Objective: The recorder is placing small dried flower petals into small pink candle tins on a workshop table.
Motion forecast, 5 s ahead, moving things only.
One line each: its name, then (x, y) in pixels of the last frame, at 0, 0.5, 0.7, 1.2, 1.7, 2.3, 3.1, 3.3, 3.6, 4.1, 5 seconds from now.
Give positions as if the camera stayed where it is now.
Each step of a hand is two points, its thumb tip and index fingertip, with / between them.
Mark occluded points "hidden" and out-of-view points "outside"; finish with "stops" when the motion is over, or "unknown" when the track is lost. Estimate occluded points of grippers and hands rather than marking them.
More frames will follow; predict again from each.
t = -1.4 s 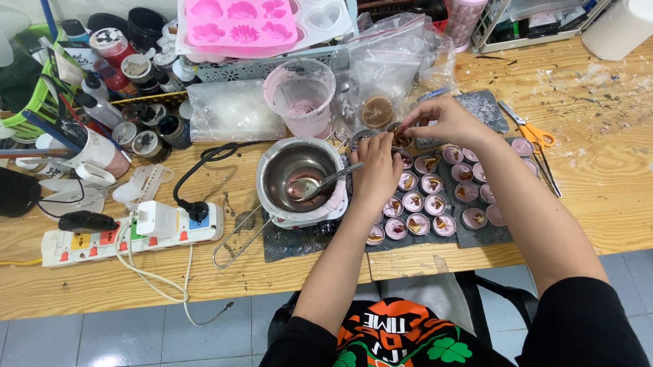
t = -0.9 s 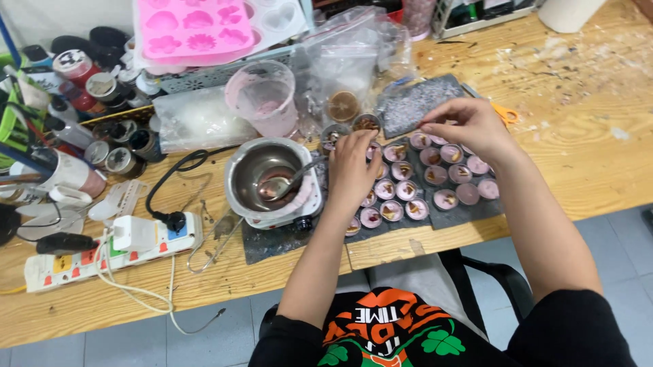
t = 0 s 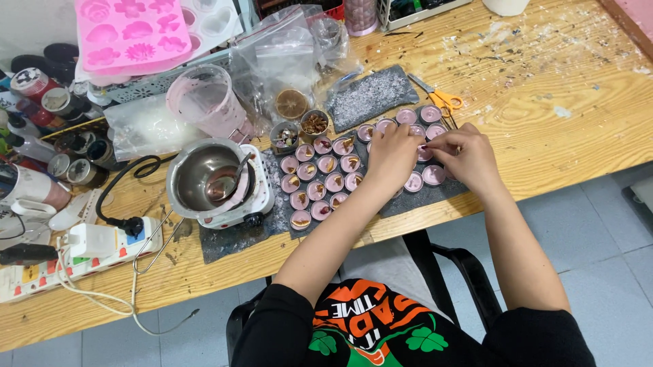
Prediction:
small dried petal: hidden hidden hidden hidden hidden hidden hidden (314, 126) (320, 129) (422, 148) (422, 175)
left hand: (413, 153)/(420, 144) (412, 154)/(418, 150) (412, 156)/(416, 149) (377, 149)/(380, 134) (305, 146)/(305, 134) (314, 152)/(308, 138) (313, 151)/(305, 133) (313, 150)/(305, 132) (317, 145)/(309, 130) (374, 176)/(378, 161) (412, 182)/(409, 176)
right hand: (433, 153)/(430, 146) (435, 158)/(429, 149) (436, 160)/(427, 150) (441, 152)/(435, 145) (362, 135)/(356, 126) (323, 132)/(320, 123) (323, 126)/(319, 122) (324, 125)/(319, 121) (327, 128)/(323, 122) (427, 150)/(427, 144) (428, 180)/(430, 173)

